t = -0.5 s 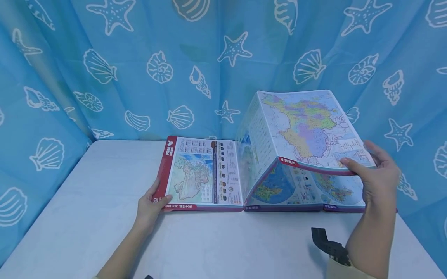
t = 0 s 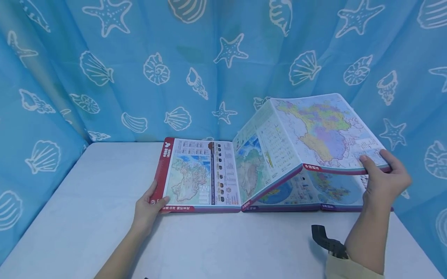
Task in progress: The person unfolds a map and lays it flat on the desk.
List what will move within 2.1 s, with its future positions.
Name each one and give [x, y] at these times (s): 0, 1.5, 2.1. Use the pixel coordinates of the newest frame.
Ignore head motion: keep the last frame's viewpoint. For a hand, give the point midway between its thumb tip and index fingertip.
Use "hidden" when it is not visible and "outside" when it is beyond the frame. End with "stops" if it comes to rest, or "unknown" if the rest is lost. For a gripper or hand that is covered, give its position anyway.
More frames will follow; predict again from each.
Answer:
folding map with red border: [269, 163] [271, 175] [270, 176]
right hand: [372, 150] [377, 182] [374, 186]

